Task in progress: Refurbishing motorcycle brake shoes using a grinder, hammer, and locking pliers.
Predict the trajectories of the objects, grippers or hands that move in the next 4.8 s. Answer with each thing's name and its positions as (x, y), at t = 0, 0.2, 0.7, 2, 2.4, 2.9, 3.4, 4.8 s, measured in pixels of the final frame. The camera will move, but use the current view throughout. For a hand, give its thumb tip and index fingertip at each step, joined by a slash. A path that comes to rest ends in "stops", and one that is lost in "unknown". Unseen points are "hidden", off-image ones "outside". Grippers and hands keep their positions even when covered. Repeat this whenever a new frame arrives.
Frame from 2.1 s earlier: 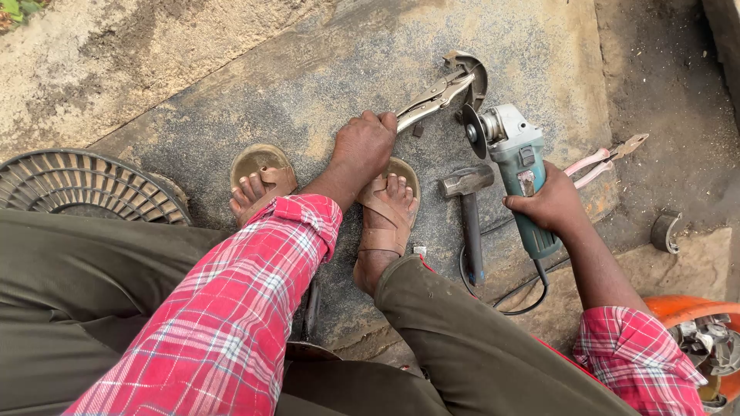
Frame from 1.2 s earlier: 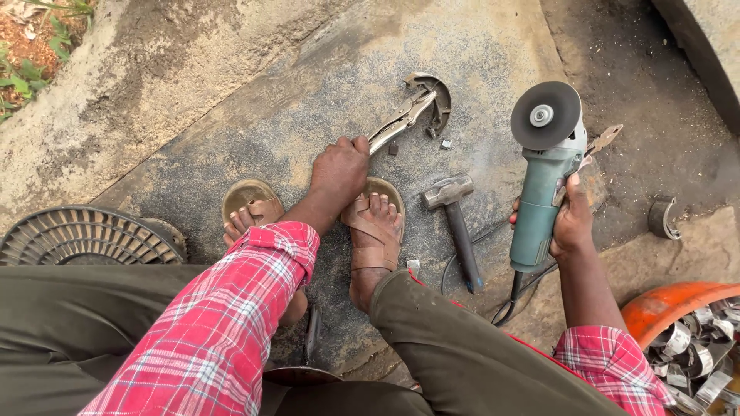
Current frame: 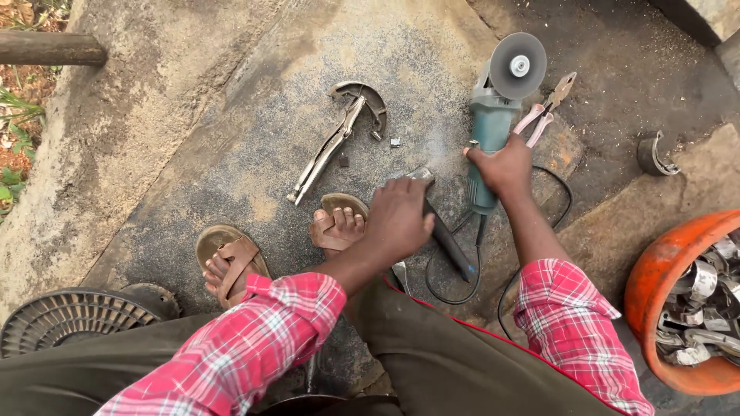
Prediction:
silver locking pliers: (330, 147) (338, 138) (337, 142) (262, 223) (240, 195) (227, 189) (254, 183) (254, 183)
dark curved brake shoe: (367, 97) (368, 96) (345, 77) (294, 160) (308, 124) (358, 123) stops
steel chisel: (401, 277) (401, 277) (401, 277) (401, 277) (401, 277) (401, 277) (401, 277) (367, 165)
left hand: (430, 218)/(420, 182) (354, 177)/(319, 137) (349, 151)/(335, 154) (244, 238)/(248, 243) (203, 208)/(199, 211) (206, 192)/(216, 177) (336, 143)/(334, 104) (368, 183)/(367, 170)
right hand: (469, 150)/(498, 144) (468, 152)/(504, 149) (324, 222)/(340, 210) (363, 183)/(372, 163) (329, 148)/(333, 135) (500, 201)/(516, 176) (518, 355)/(528, 348) (456, 227)/(447, 208)

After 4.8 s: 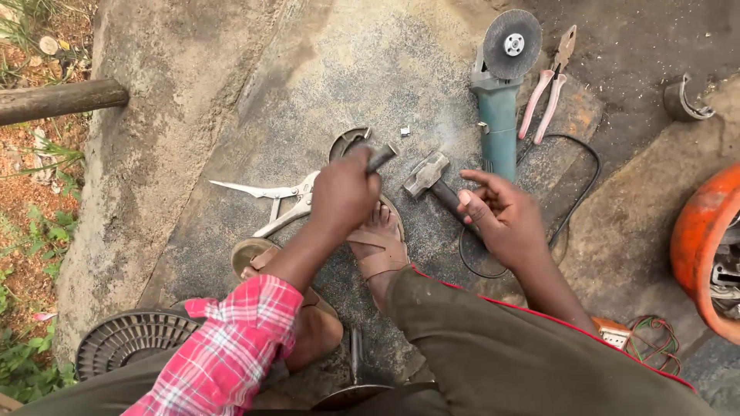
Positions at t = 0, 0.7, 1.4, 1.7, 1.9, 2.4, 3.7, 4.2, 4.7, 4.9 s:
dark curved brake shoe: (346, 139) (351, 187) (345, 189) stops
small sledge hammer: (442, 193) (442, 193) (442, 193) (442, 193) (437, 183) hidden (438, 188) (465, 168) (459, 168) (432, 171)
steel chisel: (377, 161) (351, 166) (370, 146) (372, 144) (362, 139) (329, 156) (385, 151) (398, 136) (393, 140) (389, 140)
left hand: (370, 172)/(368, 160) (349, 180)/(335, 177) (370, 148)/(378, 137) (376, 153)/(381, 134) (366, 149)/(368, 133) (334, 169)/(331, 152) (380, 162)/(389, 144) (386, 154)/(398, 136) (384, 158)/(393, 139) (384, 157)/(391, 138)
right hand: (459, 199)/(450, 183) (459, 225)/(468, 193) (458, 224)/(469, 193) (458, 223)/(468, 192) (435, 205)/(433, 173) (414, 175)/(416, 149) (441, 216)/(455, 206) (447, 208)/(452, 213) (455, 202)/(445, 212) (429, 199)/(429, 217)

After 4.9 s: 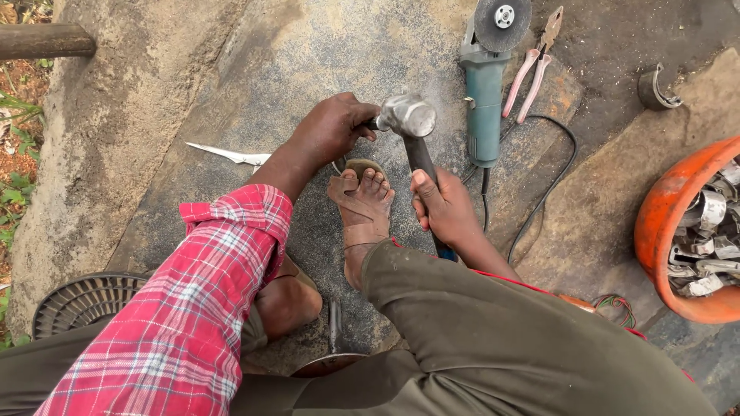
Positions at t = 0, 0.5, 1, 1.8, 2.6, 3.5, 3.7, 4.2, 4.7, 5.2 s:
small sledge hammer: (417, 150) (415, 149) (412, 137) (423, 148) (430, 138) (439, 137) (427, 135) (416, 172) (419, 145) (431, 131)
steel chisel: (372, 122) (366, 122) (362, 120) (348, 103) (354, 104) (362, 110) (342, 105) (345, 114) (349, 119) (348, 124)
left hand: (373, 132)/(380, 112) (364, 132)/(376, 115) (360, 125)/(371, 113) (358, 115)/(359, 103) (361, 117)/(366, 102) (358, 119)/(369, 99) (346, 114)/(351, 99) (350, 126)/(352, 109) (351, 130)/(358, 113) (344, 132)/(356, 114)
right hand: (418, 173)/(415, 192) (429, 170)/(415, 199) (420, 154)/(410, 183) (430, 166)/(417, 188) (439, 160)/(421, 184) (447, 171)/(425, 190) (435, 165)/(416, 195) (427, 188)/(411, 215) (429, 166)/(415, 189) (455, 157)/(422, 186)

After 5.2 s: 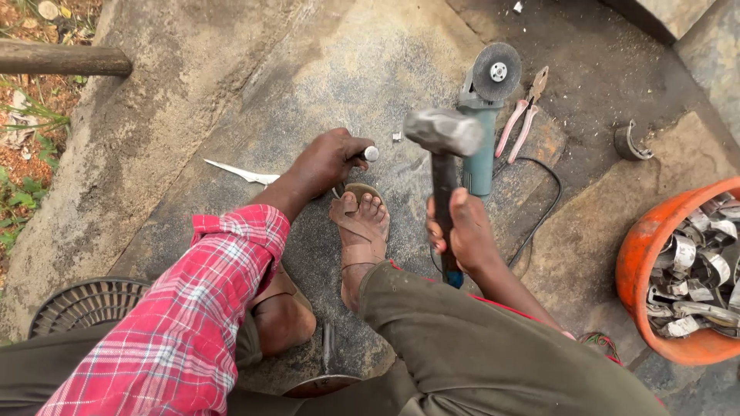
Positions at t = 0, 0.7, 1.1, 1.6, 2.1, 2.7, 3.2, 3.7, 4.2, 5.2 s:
dark curved brake shoe: (338, 188) (338, 188) (338, 188) (338, 188) (338, 188) (338, 188) (338, 188) (338, 188) (338, 188) (337, 149)
small sledge hammer: (444, 168) (420, 199) (424, 200) (426, 164) (628, 232) (429, 195) (436, 165) (423, 150) (397, 180) (420, 214)
steel chisel: (365, 155) (354, 140) (363, 145) (370, 148) (366, 143) (354, 132) (362, 145) (361, 135) (340, 146) (326, 143)
left hand: (361, 162)/(373, 147) (361, 151)/(363, 138) (367, 157)/(371, 142) (367, 155)/(377, 140) (363, 151)/(371, 141) (362, 143)/(360, 135) (360, 153)/(372, 140) (361, 146)/(366, 131) (340, 155)/(345, 144) (337, 154)/(320, 143)
right hand: (467, 192)/(433, 216) (435, 211)/(420, 241) (428, 223)/(418, 242) (428, 194)/(417, 211) (566, 236)/(505, 200) (441, 215)/(420, 240) (445, 195)/(427, 218) (444, 171)/(421, 203) (412, 198)/(408, 229) (408, 214)/(420, 194)

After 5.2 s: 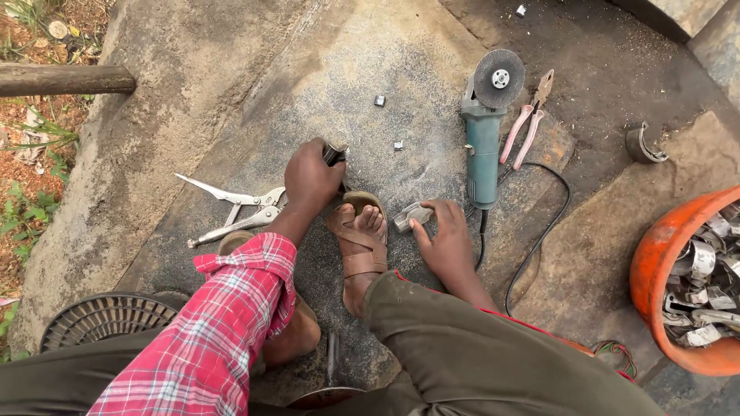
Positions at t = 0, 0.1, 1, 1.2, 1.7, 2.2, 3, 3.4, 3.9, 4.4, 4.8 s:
small sledge hammer: (423, 231) (477, 247) stops
steel chisel: (331, 154) (344, 147) (301, 183) (289, 184) (107, 206) (62, 263) (173, 270) (173, 264) (228, 251) (292, 236) (349, 223)
silver curved brake shoe: hidden hidden hidden hidden hidden hidden (717, 271) (717, 271) (717, 271) (734, 282) (703, 249)
small metal end piece: (398, 146) (398, 146) (398, 146) (388, 156) hidden hidden hidden (537, 21) (537, 21) hidden hidden
left hand: (342, 165)/(325, 153) (352, 160)/(352, 144) (321, 187)/(317, 181) (316, 187)/(314, 183) (200, 207)/(205, 198) (129, 235)/(146, 228) (201, 272)/(195, 262) (195, 273)/(192, 263) unknown
right hand: (413, 224)/(425, 204) (396, 207)/(414, 174) (417, 141)/(421, 132) (392, 162)/(390, 149) (385, 143)/(377, 136) (428, 189)/(427, 190) (549, 69)/(554, 61) (585, 114)/(596, 105) (722, 324)/(728, 328) (727, 285)/outside (716, 268)/(720, 260)

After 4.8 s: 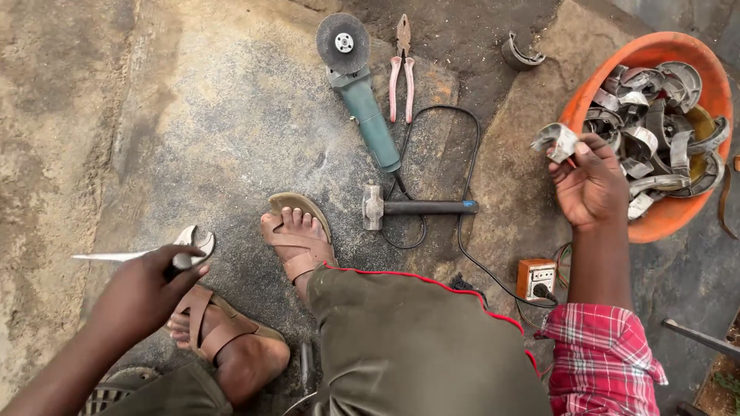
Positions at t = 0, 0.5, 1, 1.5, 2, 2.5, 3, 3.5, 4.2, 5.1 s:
silver locking pliers: (173, 250) (173, 250) (154, 272) (191, 221) (340, 186) (311, 198) (311, 200) (304, 196) (324, 205) (158, 239)
steel chisel: (179, 265) (216, 165) (182, 189) stops
silver curved brake shoe: (557, 139) (260, 152) (235, 152) (229, 166) (242, 156) (239, 149) (249, 155) (247, 155) (268, 144) (222, 124)
left hand: (205, 270)/(195, 258) (203, 174)/(203, 158) (160, 287)/(121, 263) (189, 242)/(161, 228) (241, 178)/(228, 158) (234, 168)/(233, 153) (237, 170)/(237, 157) (234, 168)/(233, 158) (247, 147)/(243, 139) (185, 230)/(199, 222)
right hand: (581, 151)/(582, 141) (285, 146)/(284, 138) (260, 154)/(268, 148) (232, 268)/(223, 221) (318, 228)/(295, 203) (307, 234)/(290, 215) (299, 233)/(286, 219) (286, 228)/(281, 215) (317, 235)/(319, 232) (596, 145)/(645, 147)

